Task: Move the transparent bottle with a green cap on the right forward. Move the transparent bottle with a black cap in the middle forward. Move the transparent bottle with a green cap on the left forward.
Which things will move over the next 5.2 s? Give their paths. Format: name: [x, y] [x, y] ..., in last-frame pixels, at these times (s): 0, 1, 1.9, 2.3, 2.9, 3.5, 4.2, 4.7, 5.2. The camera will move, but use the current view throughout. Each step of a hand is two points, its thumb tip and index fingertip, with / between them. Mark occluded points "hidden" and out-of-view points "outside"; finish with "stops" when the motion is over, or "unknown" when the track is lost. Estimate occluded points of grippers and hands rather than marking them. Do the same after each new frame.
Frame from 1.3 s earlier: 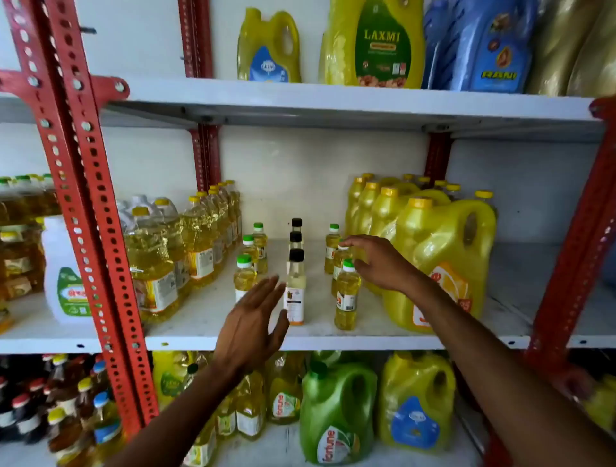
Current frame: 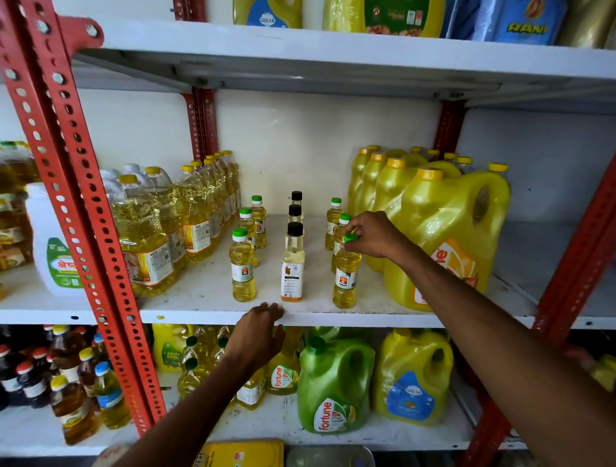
small oil bottle with green cap: [243, 267] [243, 267] [243, 267] [243, 267] [243, 267] [243, 267] [238, 267] [235, 273] [231, 273]
left hand: [283, 328]/[284, 304] [283, 329]/[284, 302] [234, 328]/[233, 302] [233, 322]/[233, 304] [233, 324]/[233, 305] [209, 326]/[209, 301] [203, 325]/[208, 301] stops
right hand: [339, 252]/[343, 238] [346, 254]/[343, 240] [292, 235]/[288, 228] [292, 243]/[290, 230] [291, 249]/[293, 236] [247, 239]/[235, 221] [230, 246]/[230, 232] [226, 248]/[229, 237] [222, 249]/[225, 239]

